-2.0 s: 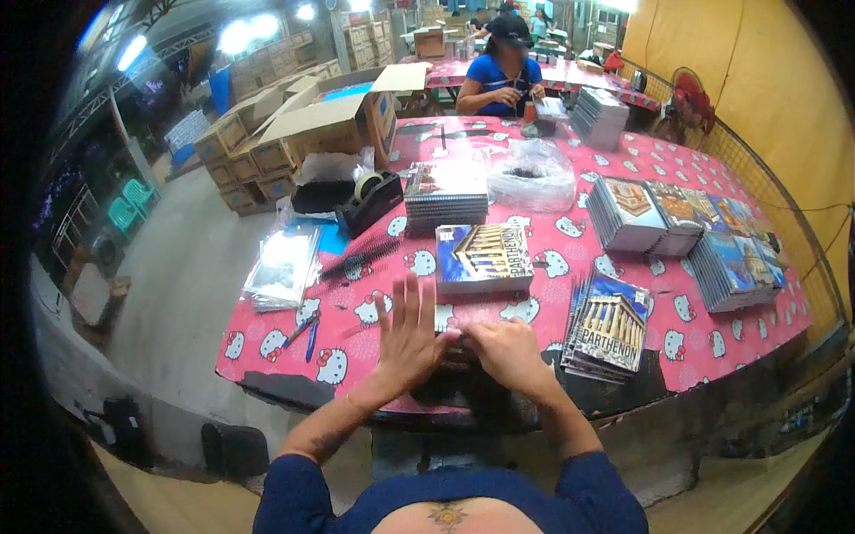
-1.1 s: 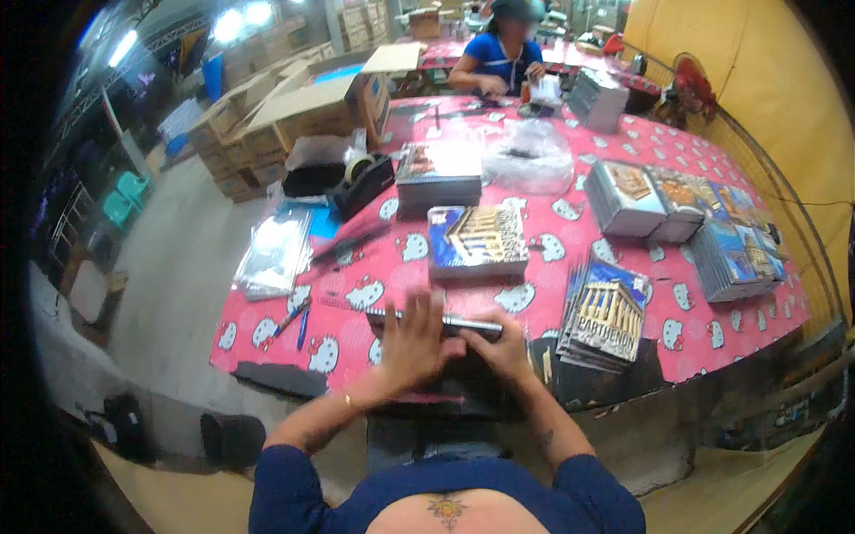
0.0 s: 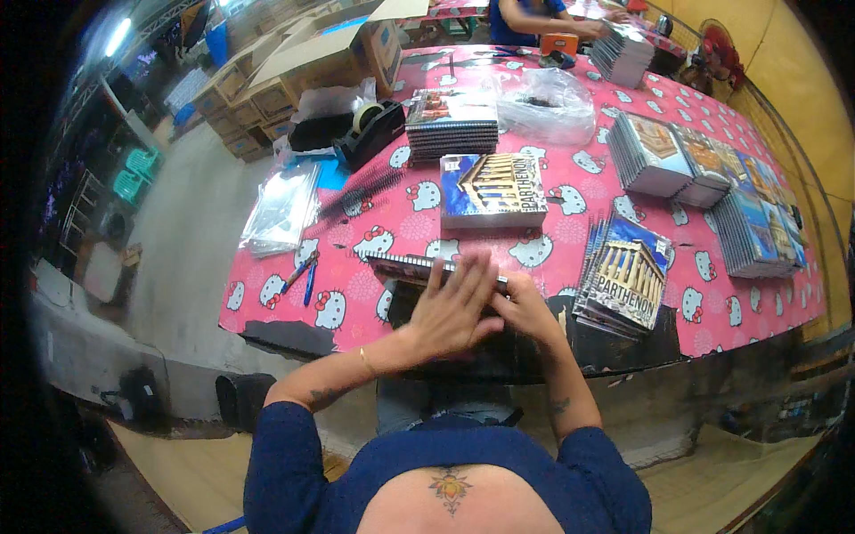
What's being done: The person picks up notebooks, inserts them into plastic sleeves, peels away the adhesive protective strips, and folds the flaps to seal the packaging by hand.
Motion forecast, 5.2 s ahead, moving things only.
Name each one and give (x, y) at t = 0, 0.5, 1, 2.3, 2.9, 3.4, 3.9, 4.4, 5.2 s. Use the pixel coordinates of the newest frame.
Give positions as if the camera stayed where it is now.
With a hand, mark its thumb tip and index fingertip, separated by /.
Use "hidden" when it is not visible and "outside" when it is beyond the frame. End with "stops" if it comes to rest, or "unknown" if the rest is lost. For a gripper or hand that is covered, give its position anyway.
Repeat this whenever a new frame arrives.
Parthenon notebook: (436, 276) (433, 277) (543, 256) (630, 271) stops
Parthenon notebook: (492, 186) (492, 186) (492, 186) (440, 291) (468, 284) stops
black spiral binding coil: hidden hidden hidden hidden (351, 193) (346, 281) (347, 283) (360, 276) (394, 269)
left hand: (498, 322)/(487, 262) (485, 284)/(482, 274) (521, 286)/(534, 232) (386, 269)/(373, 242) (367, 195)/(363, 186) (387, 282)/(384, 270) (386, 271)/(386, 276) (416, 283)/(404, 242) (446, 323)/(432, 268)
right hand: (483, 295)/(475, 282) (507, 283)/(503, 277) (488, 365)/(543, 273) (468, 301)/(493, 258) (498, 291)/(528, 247) (413, 273)/(414, 263) (411, 273)/(414, 265) (431, 275)/(429, 263) (475, 278)/(461, 261)

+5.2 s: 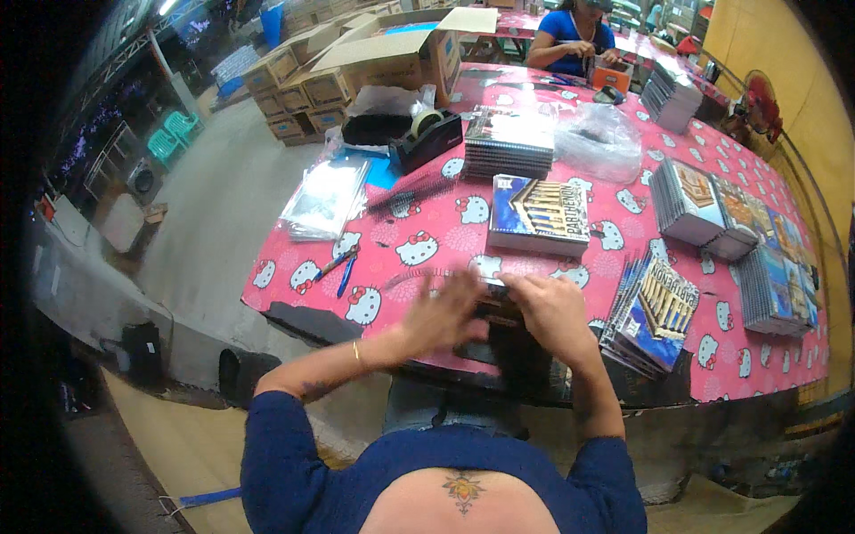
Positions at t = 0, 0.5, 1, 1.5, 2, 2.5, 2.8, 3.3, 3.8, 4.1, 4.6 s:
Parthenon notebook: (514, 299) (513, 296) (514, 298) (500, 300) (492, 293) (489, 288) (487, 288) (485, 290) (489, 292) (569, 290) (659, 310)
black spiral binding coil: (441, 275) (453, 269) (454, 273) (461, 276) (473, 275) (481, 276) (482, 275) (481, 278) (479, 282) hidden hidden
left hand: (482, 335)/(479, 281) (492, 317)/(488, 261) (507, 336)/(514, 281) (511, 323)/(508, 266) (521, 333)/(528, 276) (530, 325)/(525, 264) (530, 340)/(533, 281) (528, 301)/(530, 291) (518, 310)/(527, 295) (554, 219)/(571, 199) (520, 206)/(525, 201)
right hand: (520, 296)/(510, 278) (514, 300)/(512, 267) (537, 305)/(560, 268) (534, 312)/(535, 296) (528, 315)/(522, 294) (526, 313)/(520, 297) (525, 316)/(520, 295) (549, 304)/(545, 297) (532, 299)/(542, 294) (606, 316)/(612, 292) (606, 312)/(650, 278)

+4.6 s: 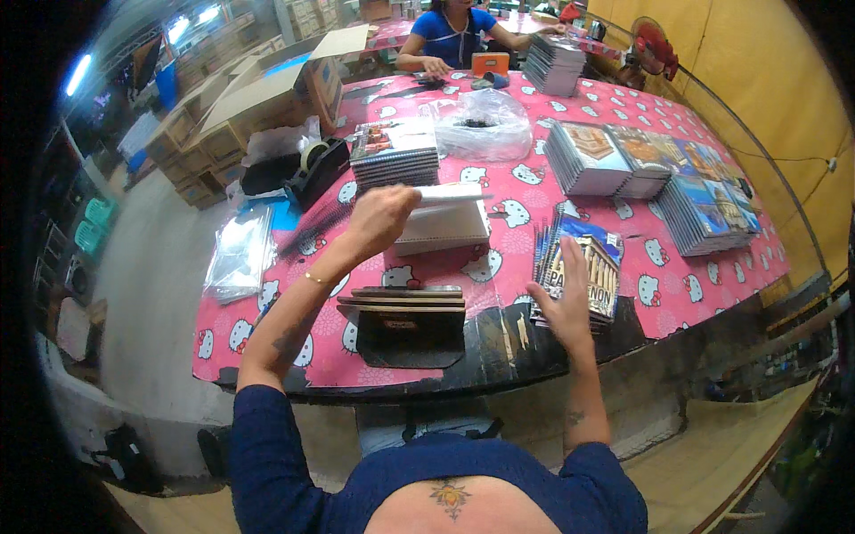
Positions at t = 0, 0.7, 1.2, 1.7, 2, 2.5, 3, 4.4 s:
Parthenon notebook: (438, 200) (420, 277) (400, 299) (391, 303) (391, 303) (391, 303) (391, 303) (399, 302)
section of punched notebook pages: (442, 224) (442, 224) (442, 224) (438, 212) (435, 209) (425, 197) (423, 289) hidden
left hand: (410, 211)/(414, 205) (376, 261)/(382, 251) (380, 301)/(379, 274) (419, 244)/(428, 228) (420, 235)/(417, 229) (408, 197)/(411, 191) (370, 283)/(386, 266) (335, 234)/(330, 231)
right hand: (525, 286)/(559, 241) (457, 299)/(458, 284) (445, 316)/(456, 274) (495, 312)/(485, 288) (490, 310)/(485, 295) (471, 298)/(469, 278) (462, 309)/(475, 286) (407, 319)/(407, 287)

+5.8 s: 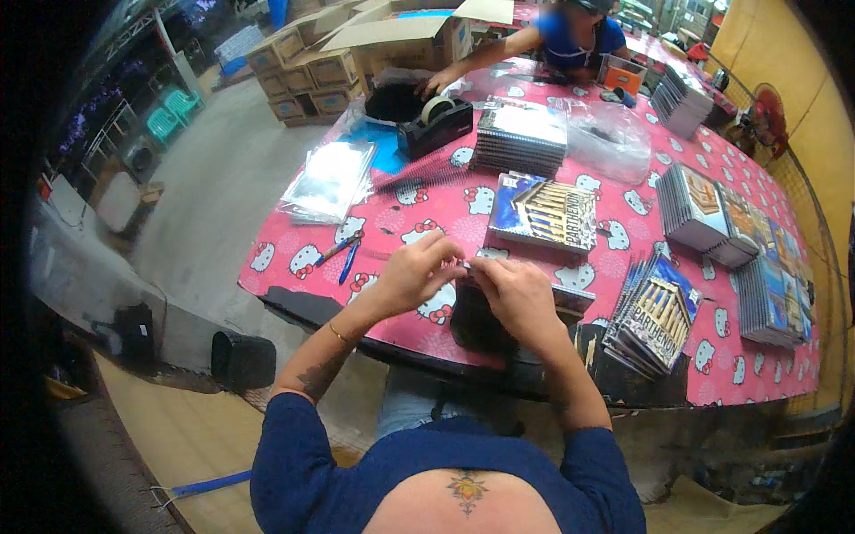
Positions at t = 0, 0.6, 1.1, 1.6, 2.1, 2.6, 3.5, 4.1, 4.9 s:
Parthenon notebook: (524, 290) (521, 291) (520, 288) (507, 285) (519, 291) (507, 286) (498, 280) (505, 282) (693, 290)
black spiral binding coil: (417, 254) (427, 257) (439, 259) (452, 259) (472, 266) (472, 262) (490, 265) (497, 269) hidden
left hand: (461, 271)/(464, 251) (489, 308)/(468, 253) (489, 334)/(493, 283) (508, 312)/(511, 258) (517, 306)/(515, 248) (519, 305)/(520, 245) (536, 340)/(549, 282) (552, 302)/(552, 289) (597, 235)/(614, 215)
right hand: (477, 278)/(477, 265) (497, 280)/(492, 267) (523, 286)/(519, 272) (523, 292)/(525, 259) (546, 298)/(558, 283) (537, 300)/(538, 289) (542, 309)/(538, 289) (570, 299)/(566, 295) (693, 326)/(718, 306)

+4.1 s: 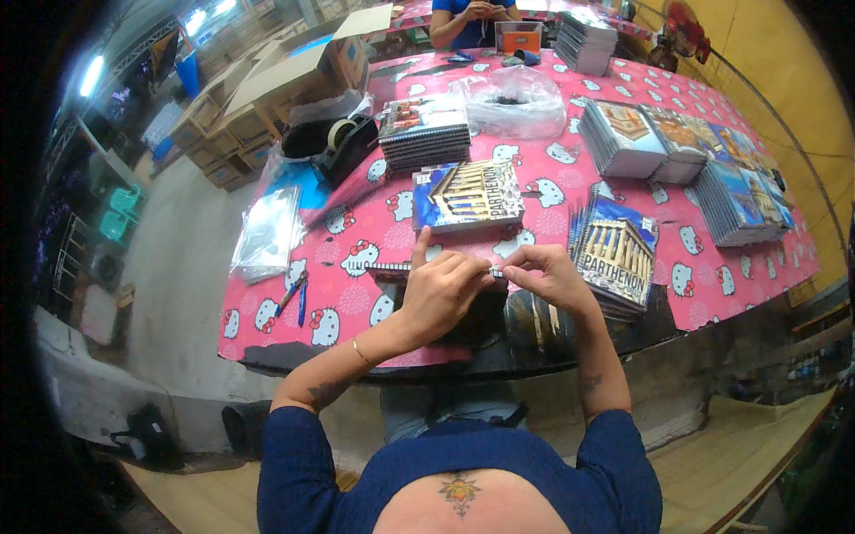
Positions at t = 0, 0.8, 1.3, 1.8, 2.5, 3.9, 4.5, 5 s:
Parthenon notebook: (438, 276) (635, 221) (614, 251) stops
Parthenon notebook: (468, 195) (468, 195) (474, 194) (485, 243) (467, 283) stops
black spiral binding coil: hidden hidden hidden hidden hidden (340, 239) (344, 286) (356, 280)
left hand: (488, 281)/(484, 269) (505, 202)/(514, 177) (447, 187)/(456, 171) (458, 238)/(469, 212) (369, 230)/(361, 210) (357, 244)/(356, 229) (376, 290)/(376, 278) (385, 284)/(381, 270)
right hand: (508, 272)/(504, 269) (643, 259)/(668, 229) (551, 249)/(581, 202) (505, 266)/(508, 239) (493, 288)/(505, 260) (404, 279)/(404, 271) (392, 287)/(399, 278) (405, 284)/(401, 265)

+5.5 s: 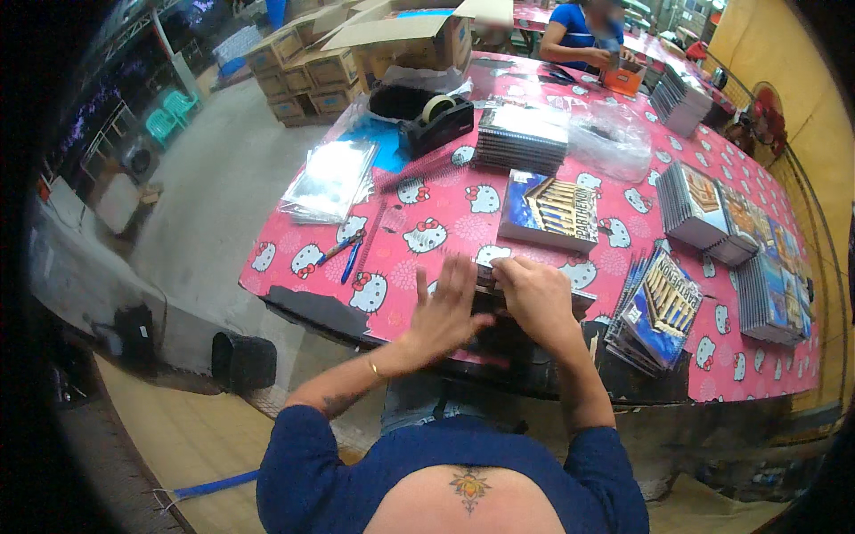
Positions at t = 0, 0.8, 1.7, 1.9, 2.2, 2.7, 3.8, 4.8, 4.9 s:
Parthenon notebook: (532, 292) (524, 292) (511, 287) (506, 284) (494, 280) (496, 276) (687, 276) (676, 307) (676, 307)
Parthenon notebook: (550, 207) (550, 207) (550, 207) (550, 207) (550, 207) (550, 207) (550, 207) (544, 271) (526, 275)
black spiral binding coil: (444, 262) (467, 267) (481, 267) (470, 261) (478, 261) (486, 261) (686, 278) hidden hidden
left hand: (491, 308)/(472, 252) (496, 325)/(497, 270) (506, 319)/(514, 265) (507, 310)/(507, 256) (519, 315)/(524, 256) (530, 327)/(538, 270) (600, 206)/(607, 193) (539, 252)/(557, 244) (526, 263)/(542, 255)
right hand: (499, 274)/(500, 269) (522, 291)/(516, 272) (536, 301)/(555, 273) (532, 300)/(548, 277) (529, 302)/(529, 287) (533, 305)/(526, 289) (668, 317)/(684, 288) (559, 307)/(569, 289) (545, 310)/(556, 289)

